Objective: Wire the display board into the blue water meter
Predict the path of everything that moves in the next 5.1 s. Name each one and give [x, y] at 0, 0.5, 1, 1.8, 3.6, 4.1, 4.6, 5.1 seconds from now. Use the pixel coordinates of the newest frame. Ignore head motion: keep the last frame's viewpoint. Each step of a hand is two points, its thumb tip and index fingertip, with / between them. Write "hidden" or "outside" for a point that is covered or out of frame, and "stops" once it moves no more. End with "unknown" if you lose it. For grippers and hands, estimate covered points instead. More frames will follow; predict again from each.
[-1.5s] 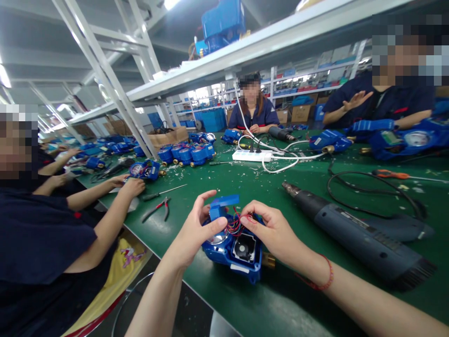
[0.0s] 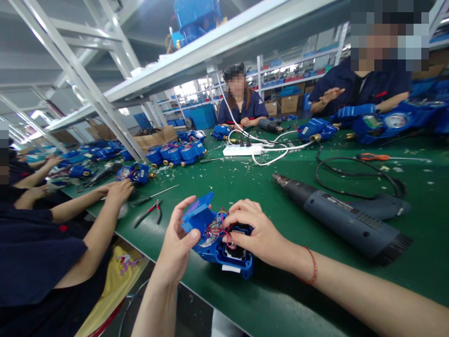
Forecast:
blue water meter body: [227, 247] [231, 250] [232, 254] [229, 256] [228, 258] [227, 256] [228, 258] [225, 267]
blue display board cover: [198, 213] [202, 217] [202, 223] [197, 227] [189, 320] [193, 330] [191, 323] [204, 325]
left hand: [199, 228]/[194, 200] [208, 230]/[198, 206] [210, 236]/[196, 212] [198, 243]/[191, 213] [207, 282]/[180, 291] [217, 293]/[184, 313] [205, 311]/[164, 299] outside/[193, 294]
right hand: [223, 238]/[222, 230] [228, 224]/[229, 230] [229, 231]/[231, 235] [240, 225]/[230, 224] [216, 291]/[213, 275] [222, 288]/[225, 288] [217, 299]/[222, 294] [234, 309]/[235, 311]

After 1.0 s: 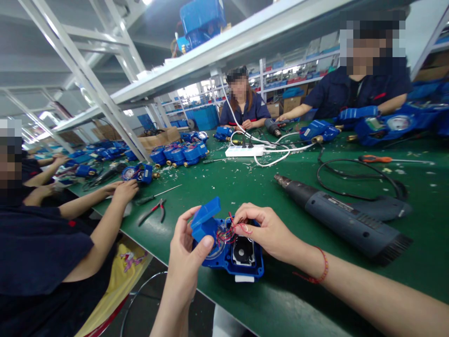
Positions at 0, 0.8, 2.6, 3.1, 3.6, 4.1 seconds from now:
blue water meter body: [234, 251] [231, 252] [230, 254] [229, 252] [230, 254] [227, 263]
blue display board cover: [206, 220] [200, 224] [192, 313] [196, 321] [194, 316] [207, 316]
left hand: [213, 232]/[199, 210] [202, 238]/[195, 211] [210, 278]/[183, 285] [219, 288]/[188, 305] [208, 306]/[169, 293] [229, 332]/[196, 288]
right hand: [231, 228]/[233, 233] [242, 223]/[232, 221] [219, 285]/[216, 270] [224, 282]/[227, 282] [219, 292]/[224, 288] [235, 302]/[237, 304]

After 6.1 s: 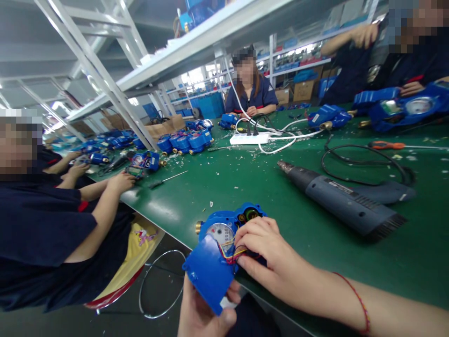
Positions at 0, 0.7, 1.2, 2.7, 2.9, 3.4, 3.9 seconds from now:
blue water meter body: [230, 232] [237, 236] [239, 225] [233, 221] [231, 221] [235, 224] [235, 224]
blue display board cover: hidden [202, 233] [204, 207] [198, 205] [197, 205] [198, 207] [198, 215]
right hand: [238, 256]/[237, 263] [276, 259]/[262, 248] [262, 252]/[253, 233] [254, 232]/[250, 228] [256, 233]/[252, 231] [332, 179]/[321, 176] [402, 194]/[359, 178]

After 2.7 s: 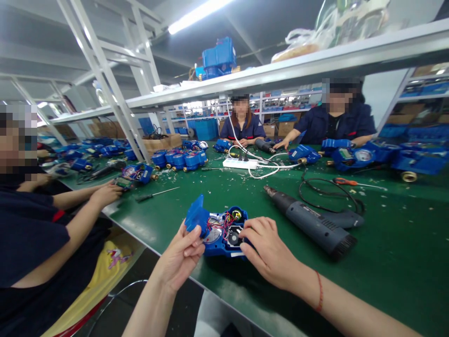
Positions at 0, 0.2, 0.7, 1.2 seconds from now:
left hand: [202, 226]/[190, 233] [202, 226]/[189, 234] [201, 228]/[189, 239] [200, 241]/[188, 255]
right hand: [244, 244]/[240, 241] [246, 244]/[242, 244] [303, 201]/[296, 199] [357, 221]/[327, 206]

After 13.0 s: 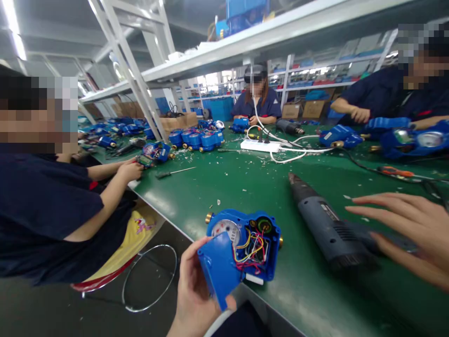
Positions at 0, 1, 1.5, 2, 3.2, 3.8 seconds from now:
blue water meter body: [244, 243] [242, 234] stops
blue display board cover: [219, 268] [226, 286] [229, 282] [237, 285] [236, 282] [245, 284]
left hand: [238, 305]/[204, 242] [234, 286]/[207, 268] [239, 284]/[211, 256] [241, 283]/[222, 267] [244, 284]/[220, 261] [246, 288]/[229, 269]
right hand: [372, 231]/[340, 217] [248, 264]/[249, 269] [259, 259]/[259, 271] [254, 254]/[252, 267] [255, 254]/[255, 263] [260, 251]/[256, 262]

